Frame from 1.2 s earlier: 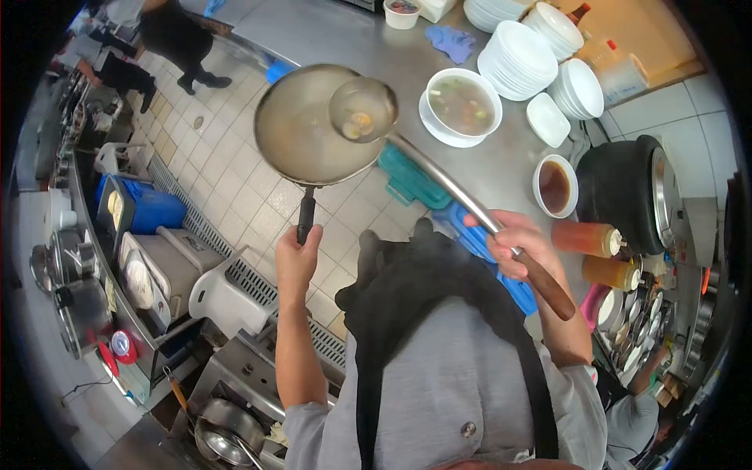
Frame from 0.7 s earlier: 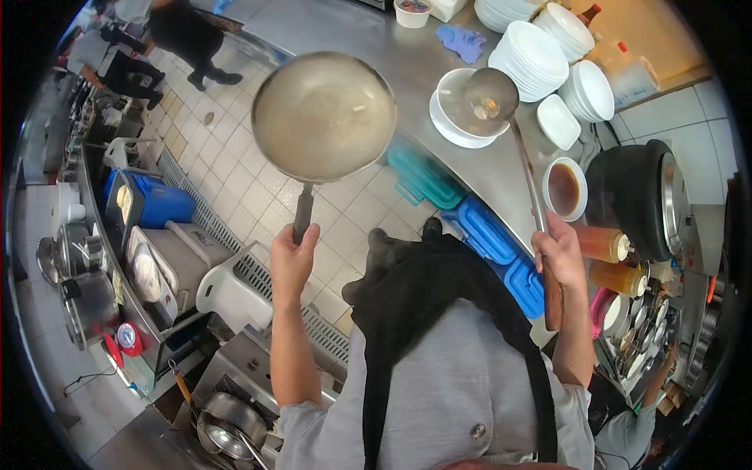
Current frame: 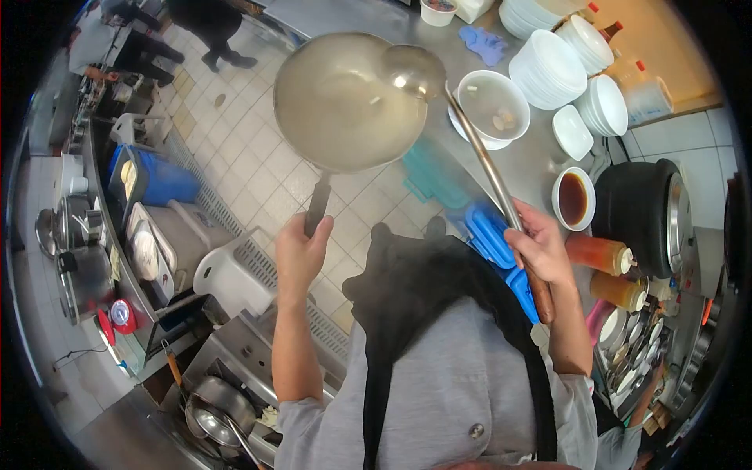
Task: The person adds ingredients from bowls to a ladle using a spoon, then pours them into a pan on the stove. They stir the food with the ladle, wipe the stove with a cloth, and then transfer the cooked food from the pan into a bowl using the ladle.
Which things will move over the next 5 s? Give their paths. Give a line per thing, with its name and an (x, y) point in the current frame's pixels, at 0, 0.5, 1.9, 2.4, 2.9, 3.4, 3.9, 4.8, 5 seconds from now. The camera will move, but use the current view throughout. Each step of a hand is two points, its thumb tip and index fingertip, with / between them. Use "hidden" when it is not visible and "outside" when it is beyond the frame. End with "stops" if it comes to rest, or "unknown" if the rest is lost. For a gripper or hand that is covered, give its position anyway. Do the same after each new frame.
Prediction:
metal frying pan with black handle: (350, 106) (335, 112) (347, 114) (340, 110) (333, 117) (324, 118) (330, 119) (334, 139) (325, 146)
steel ladle with wooden handle: (484, 161) (437, 183) (538, 176) (546, 181) (561, 170) (485, 153) (438, 174) (528, 175) (546, 186)
left hand: (329, 217)/(317, 222) (326, 217)/(314, 223) (328, 211)/(322, 224) (324, 211)/(315, 225) (322, 227)/(315, 232) (315, 232)/(306, 234) (319, 232)/(309, 236) (323, 241)/(320, 244) (320, 247)/(316, 253)
right hand: (510, 232)/(504, 197) (475, 238)/(459, 219) (557, 235)/(538, 212) (551, 229)/(543, 210) (552, 231)/(559, 206) (511, 234)/(505, 199) (466, 232)/(453, 204) (541, 246)/(527, 220) (548, 239)/(539, 216)

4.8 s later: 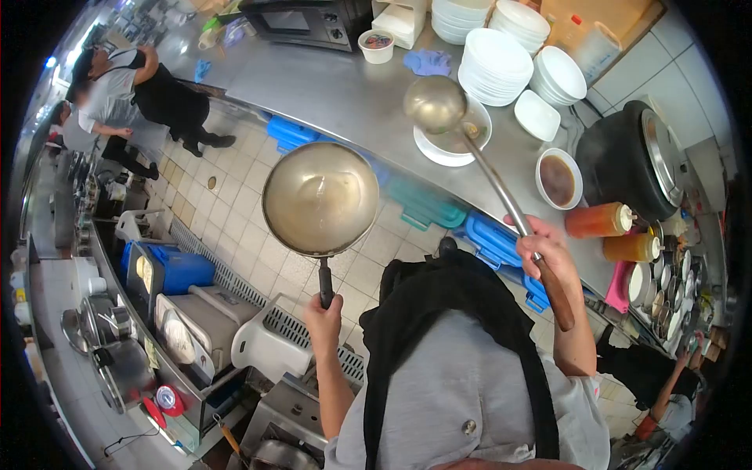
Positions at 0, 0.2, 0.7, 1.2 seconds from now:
metal frying pan with black handle: (321, 202) (315, 211) (310, 214) (318, 266)
steel ladle with wooden handle: (493, 182) (515, 185) (523, 188) (473, 140)
left hand: (337, 294)/(335, 298) (336, 300)/(334, 307) (330, 306)/(329, 309) (371, 350)/(368, 353)
right hand: (524, 242)/(506, 223) (532, 233)/(519, 214) (526, 239)/(521, 215) (504, 211)/(493, 181)

